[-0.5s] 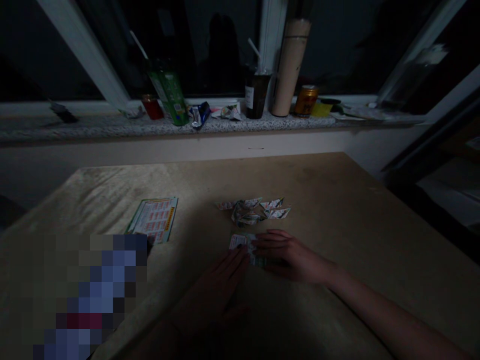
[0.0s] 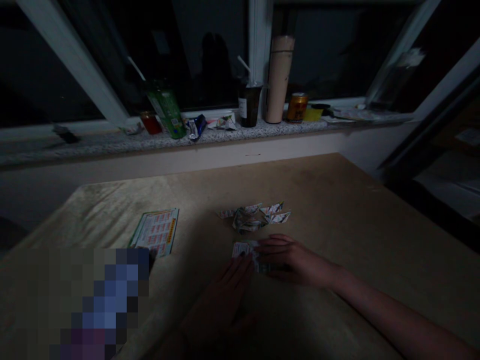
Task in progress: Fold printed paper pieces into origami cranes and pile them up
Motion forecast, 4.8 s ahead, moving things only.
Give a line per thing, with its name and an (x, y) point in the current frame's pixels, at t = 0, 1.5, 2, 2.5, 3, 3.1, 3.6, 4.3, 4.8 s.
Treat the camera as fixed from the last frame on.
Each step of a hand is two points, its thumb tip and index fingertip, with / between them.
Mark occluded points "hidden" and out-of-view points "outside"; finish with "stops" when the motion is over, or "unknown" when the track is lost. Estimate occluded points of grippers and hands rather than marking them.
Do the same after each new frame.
right hand: (272, 278)/(255, 267) (254, 246)/(257, 247) (254, 247)/(256, 246) (254, 247)/(255, 244) (255, 248)/(256, 244) (256, 257)/(253, 248) unknown

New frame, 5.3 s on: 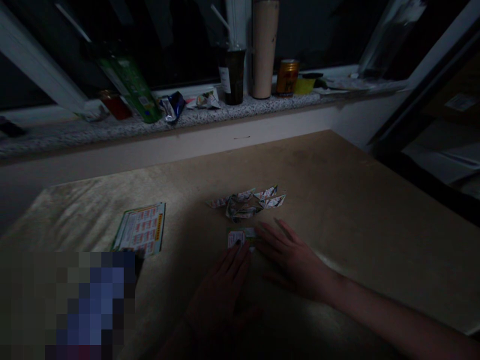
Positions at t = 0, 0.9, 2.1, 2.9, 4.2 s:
small folded printed paper: (247, 239) (247, 243) (254, 242) (260, 248) (257, 251)
left hand: (258, 306)/(252, 255) (250, 283)/(252, 257) (247, 283)/(262, 263) (249, 285)/(260, 252) (256, 291)/(259, 248)
right hand: (265, 274)/(253, 246) (264, 267)/(251, 255) (272, 240)/(271, 246) (270, 240)/(281, 252) (269, 249)/(272, 254)

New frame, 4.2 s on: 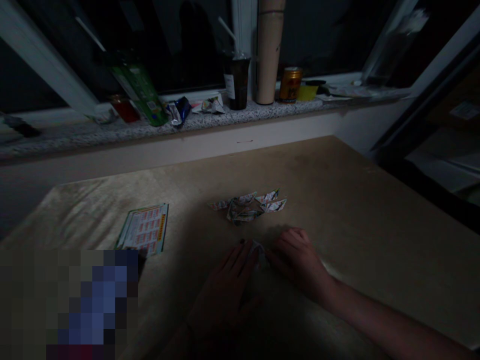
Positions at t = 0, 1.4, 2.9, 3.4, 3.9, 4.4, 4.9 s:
small folded printed paper: (257, 254) (245, 255) (249, 257) stops
left hand: (256, 294)/(259, 252) (241, 278)/(245, 244) (238, 275)/(248, 251) (252, 302)/(249, 259) (253, 302)/(250, 259) stops
right hand: (269, 253)/(273, 258) (263, 294)/(244, 263) (262, 288)/(247, 259) (261, 277)/(251, 245) (253, 272)/(247, 243) (251, 278)/(246, 244) (260, 289)/(252, 255)

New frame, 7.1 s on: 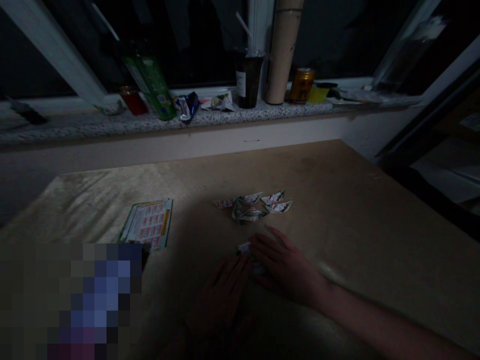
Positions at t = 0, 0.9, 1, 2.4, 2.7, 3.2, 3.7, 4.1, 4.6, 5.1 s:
left hand: (253, 311)/(252, 264) (251, 306)/(253, 265) (252, 308)/(255, 265) (234, 280)/(245, 258) (243, 290)/(247, 256) (248, 310)/(253, 268) (253, 318)/(252, 267) (256, 326)/(254, 269) stops
right hand: (254, 279)/(247, 250) (256, 288)/(245, 251) (259, 277)/(247, 250) (261, 268)/(257, 268) (264, 268)/(258, 270) (271, 271)/(261, 270) (255, 255)/(260, 251) (253, 252)/(259, 247) stops

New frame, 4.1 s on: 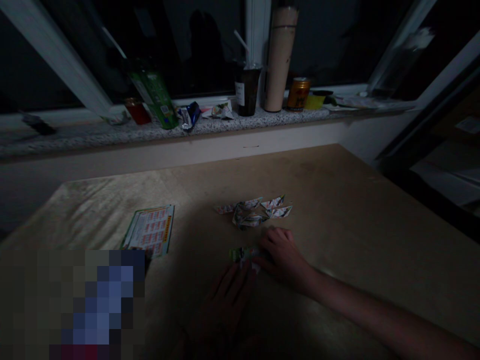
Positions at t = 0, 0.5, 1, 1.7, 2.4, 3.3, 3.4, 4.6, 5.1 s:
right hand: (255, 258)/(261, 253) (254, 256)/(260, 251) (254, 257)/(258, 250) (259, 264)/(255, 256) (273, 300)/(254, 270) (269, 281)/(255, 272) (269, 280)/(256, 272) (276, 267)/(264, 260) (277, 266)/(266, 258)

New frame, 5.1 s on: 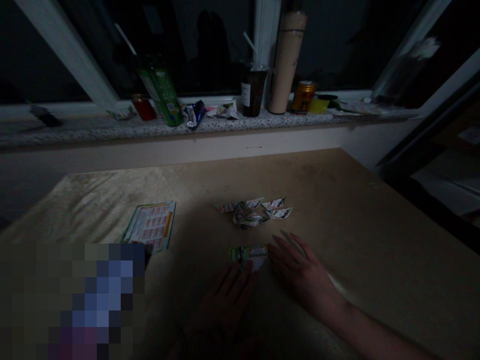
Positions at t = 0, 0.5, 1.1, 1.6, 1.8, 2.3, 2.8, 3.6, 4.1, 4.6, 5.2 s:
left hand: (256, 335)/(258, 276) (265, 326)/(264, 271) (265, 329)/(261, 271) (259, 325)/(263, 271) (259, 321)/(263, 270) (256, 321)/(263, 271) (256, 325)/(265, 270) (258, 326)/(261, 273) (258, 323)/(259, 273) (258, 318)/(259, 273) (257, 318)/(254, 261)
right hand: (276, 266)/(265, 258) (264, 255)/(253, 242) (263, 256)/(251, 246) (263, 256)/(250, 247) (264, 256)/(248, 243) (263, 258)/(246, 248) (262, 260)/(246, 250) (265, 271)/(245, 259) (264, 276)/(246, 258) (264, 281)/(244, 265) (267, 268)/(253, 254)

